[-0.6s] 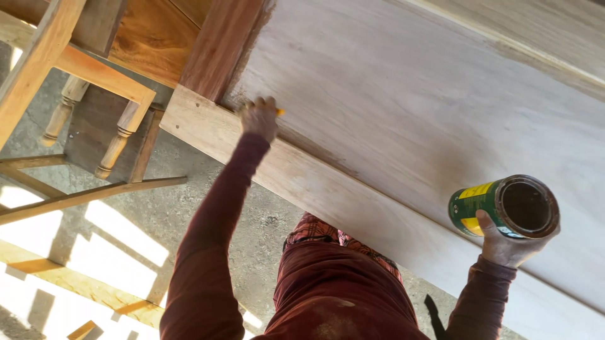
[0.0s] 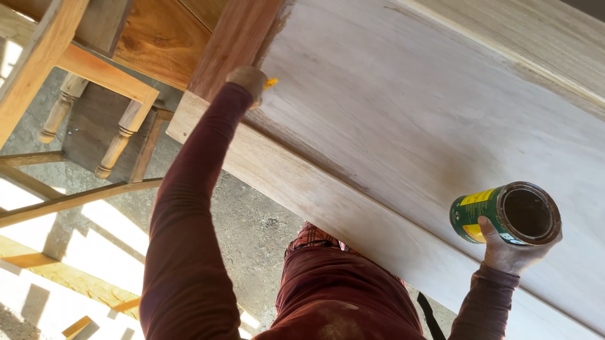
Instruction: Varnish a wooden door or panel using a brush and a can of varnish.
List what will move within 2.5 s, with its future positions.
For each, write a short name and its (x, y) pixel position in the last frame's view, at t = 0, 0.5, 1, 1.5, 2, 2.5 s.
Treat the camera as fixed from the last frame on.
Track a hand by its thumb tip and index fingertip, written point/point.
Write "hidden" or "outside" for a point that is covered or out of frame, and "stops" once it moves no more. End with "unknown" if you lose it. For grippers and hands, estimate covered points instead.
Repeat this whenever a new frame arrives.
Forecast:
yellow-handled paintbrush: (266, 86) (257, 81) (282, 114) (234, 92) (353, 173) (308, 126)
green and yellow varnish can: (505, 215) (498, 198) (495, 190) (496, 191) (492, 191) (491, 191)
left hand: (251, 96)/(253, 90) (250, 90)/(251, 84) (289, 108)/(284, 108) (236, 91)/(236, 91) (361, 182)/(364, 176) (313, 145)/(309, 118)
right hand: (480, 218)/(544, 210) (474, 208)/(537, 199) (468, 201)/(534, 188) (472, 199)/(537, 186) (468, 197)/(534, 187) (468, 197)/(531, 185)

